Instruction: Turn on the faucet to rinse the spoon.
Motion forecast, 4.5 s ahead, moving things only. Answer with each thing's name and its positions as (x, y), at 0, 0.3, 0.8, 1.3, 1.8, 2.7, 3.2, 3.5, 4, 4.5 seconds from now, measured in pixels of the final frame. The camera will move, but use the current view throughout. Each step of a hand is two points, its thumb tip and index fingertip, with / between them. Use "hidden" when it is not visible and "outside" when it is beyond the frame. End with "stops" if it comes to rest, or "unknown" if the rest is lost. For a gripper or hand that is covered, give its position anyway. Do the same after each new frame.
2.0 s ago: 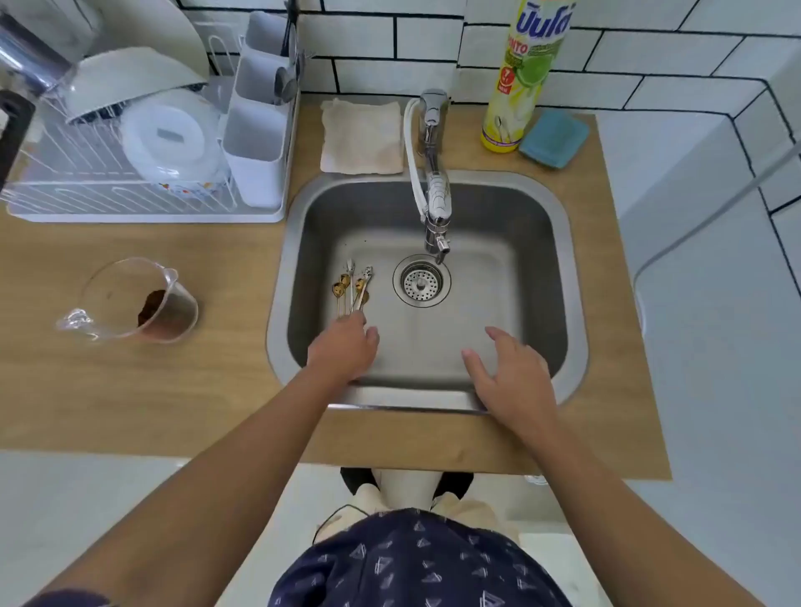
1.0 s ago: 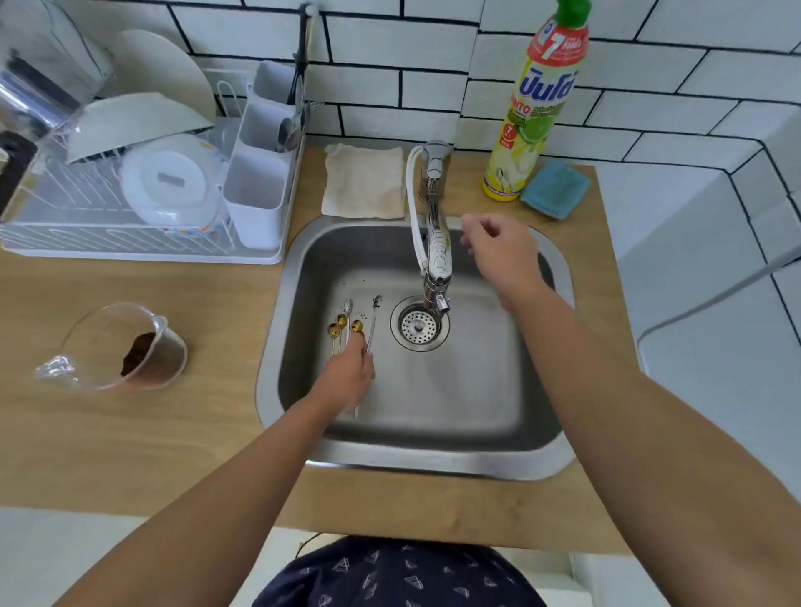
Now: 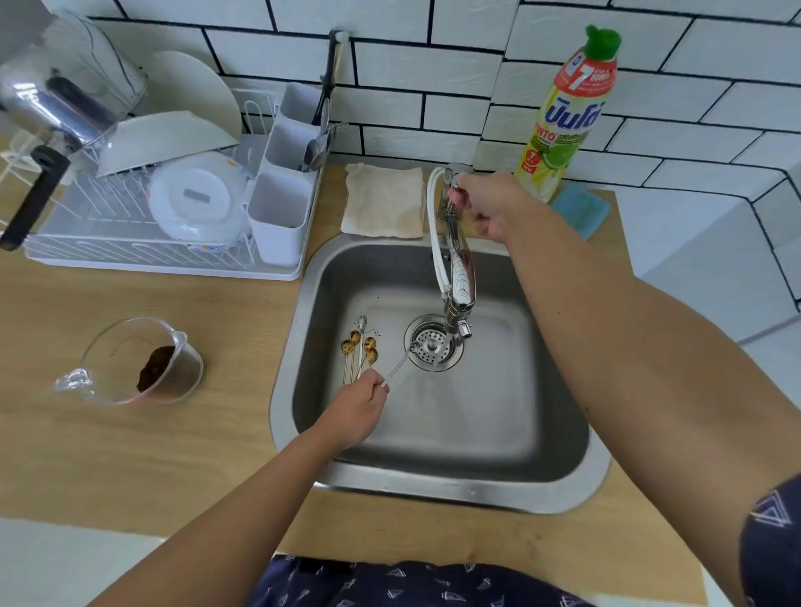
long silver spoon: (392, 374) (401, 376) (420, 381) (417, 379) (415, 380) (416, 383) (418, 378) stops
left hand: (383, 381)/(385, 391) (390, 384)/(392, 395) (408, 388)/(416, 401) (406, 383)/(414, 399) (404, 385)/(412, 401) (403, 391)/(411, 406) (406, 379)/(411, 403) (410, 378)/(408, 393) stops
right hand: (462, 185)/(453, 193) (492, 190)/(472, 214) (415, 376)/(441, 356) (440, 348)/(432, 361) (424, 359)/(426, 361) (431, 358)/(431, 370) (444, 347)/(431, 356) (424, 359)/(430, 349) (437, 351)/(427, 357) (431, 350)/(428, 356)

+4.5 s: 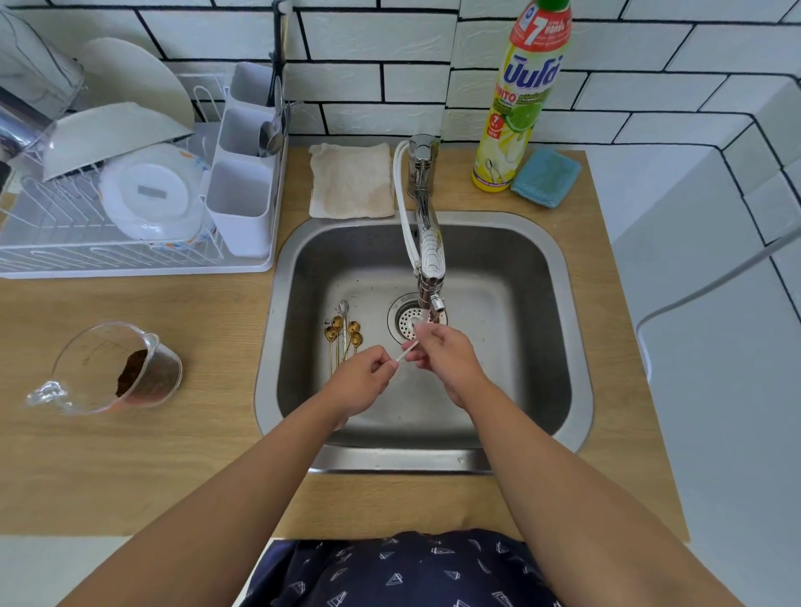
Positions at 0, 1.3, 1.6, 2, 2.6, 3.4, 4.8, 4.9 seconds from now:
long silver spoon: (403, 354) (407, 356) (443, 325) (467, 319) (469, 311) (469, 318) (459, 311) (456, 315)
left hand: (396, 359)/(392, 373) (395, 364)/(401, 380) (419, 332)/(420, 354) (445, 313)/(411, 341) (432, 326)/(434, 344) (428, 323)/(421, 351) (428, 323)/(414, 348) (428, 314)/(408, 347)
right hand: (413, 328)/(410, 334) (433, 317)/(420, 330) (429, 326)/(430, 328) (449, 319)/(450, 320) (458, 309)/(452, 314) (464, 306)/(465, 316) (453, 307)/(452, 307) (446, 310)/(447, 313)

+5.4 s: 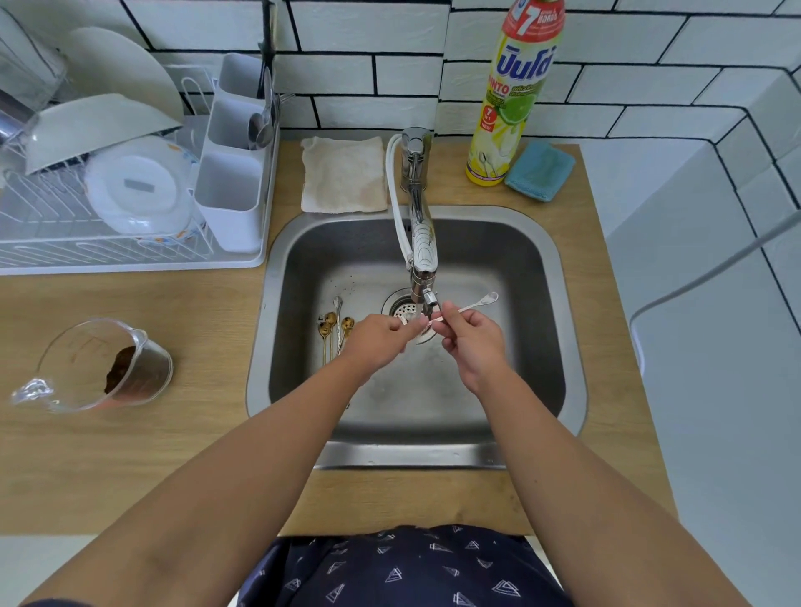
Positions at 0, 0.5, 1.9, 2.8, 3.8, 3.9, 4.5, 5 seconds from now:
long silver spoon: (454, 313) (421, 322) (401, 334) (394, 345) (387, 347) (385, 349) (390, 352) (382, 345)
left hand: (424, 314)/(398, 347) (407, 327)/(408, 352) (396, 340)/(392, 354) (386, 350)/(381, 369) (374, 351)/(374, 373) (375, 350)/(371, 371) (378, 354)/(368, 375) (383, 348)/(377, 369)
right hand: (444, 305)/(447, 316) (405, 327)/(409, 331) (409, 318)/(415, 322) (401, 326)/(418, 320) (402, 324)/(415, 316) (385, 337)/(412, 318) (419, 316)/(419, 323) (408, 316)/(405, 323)

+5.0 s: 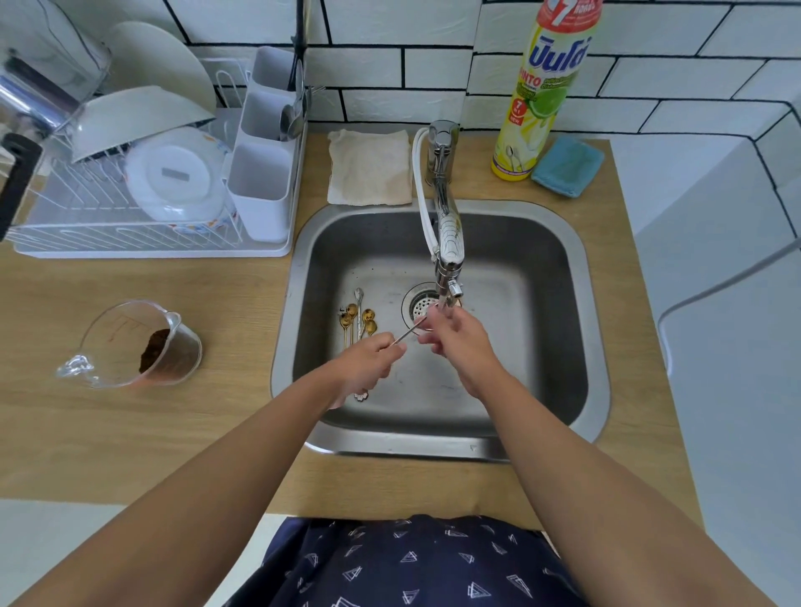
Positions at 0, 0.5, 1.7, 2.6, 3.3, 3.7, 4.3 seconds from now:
long silver spoon: (403, 337) (403, 332) (475, 303) (481, 307) (464, 298) (462, 299) (435, 317)
left hand: (404, 339)/(397, 360) (396, 337)/(381, 351) (443, 301)/(423, 331) (440, 310)/(430, 334) (446, 314)/(455, 333) (443, 295)/(428, 338) (406, 331)/(405, 351)
right hand: (429, 308)/(426, 316) (422, 313)/(422, 318) (470, 297)/(466, 307) (477, 300)/(475, 309) (461, 289)/(464, 304) (454, 296)/(456, 308) (439, 308)/(433, 311)

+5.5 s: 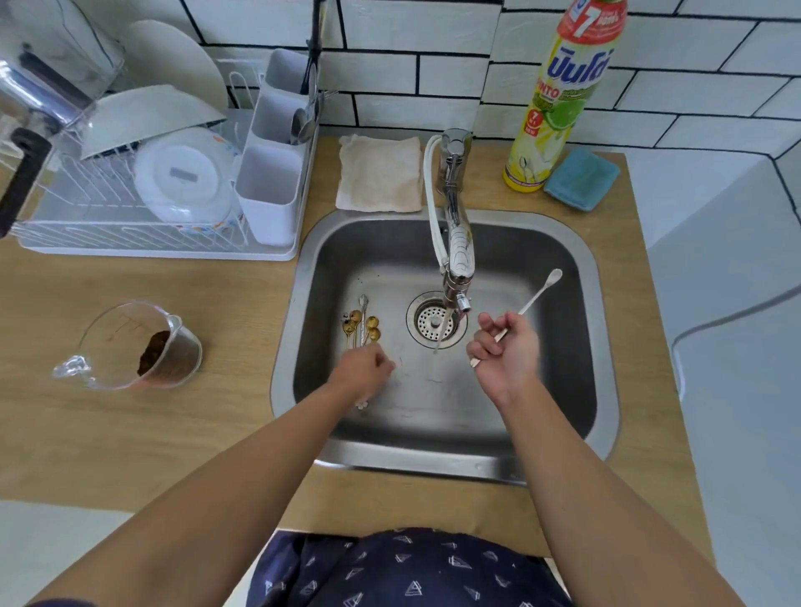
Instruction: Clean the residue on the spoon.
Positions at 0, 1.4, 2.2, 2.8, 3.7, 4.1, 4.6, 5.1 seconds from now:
long silver spoon: (516, 318) (476, 304) (460, 322) (472, 303) (465, 325) (523, 307) (529, 316) (503, 313)
small gold spoon: (369, 357) (433, 355) (422, 354) (429, 350) (426, 350) (465, 324) (470, 315) (464, 315)
left hand: (393, 359)/(385, 367) (442, 351)/(440, 361) (427, 350)/(424, 362) (425, 347)/(428, 369) (422, 344)/(426, 367) (442, 334)/(443, 334) (450, 318)/(447, 326) (452, 316)/(444, 336)
right hand: (496, 316)/(501, 326) (449, 316)/(444, 326) (431, 322)/(426, 320) (444, 313)/(439, 321) (436, 320)/(433, 330) (492, 307)/(489, 310) (490, 307)/(487, 310) (470, 309)/(473, 315)

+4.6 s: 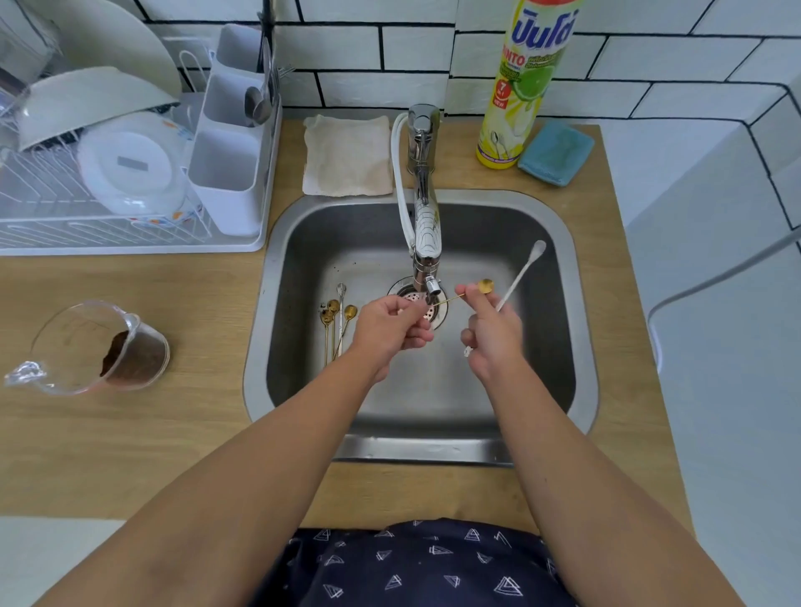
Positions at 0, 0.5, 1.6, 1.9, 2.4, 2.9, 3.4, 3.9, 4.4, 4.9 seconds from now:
long silver spoon: (506, 297) (479, 294) (493, 296) (489, 294) (456, 302) (438, 317) (441, 317) (451, 307) (462, 301) (465, 299)
small gold spoon: (444, 298) (438, 298) (447, 298) (443, 297) (425, 306) (403, 325) (400, 329) (401, 331) (407, 331) (410, 324)
left hand: (426, 302)/(423, 311) (428, 300)/(420, 321) (416, 307)/(428, 307) (427, 305)/(427, 325) (422, 322)/(431, 336) (396, 328)/(396, 352) (398, 333)/(397, 359) (396, 344)/(384, 352) (399, 345)/(409, 365) (398, 335)/(409, 356)
right hand: (467, 289)/(463, 293) (445, 292)/(448, 298) (454, 288)/(451, 298) (452, 286)/(447, 298) (417, 308)/(420, 309) (400, 327)/(403, 328) (401, 324)/(403, 326) (410, 314)/(414, 314) (428, 300)/(426, 310) (425, 300)/(422, 302)

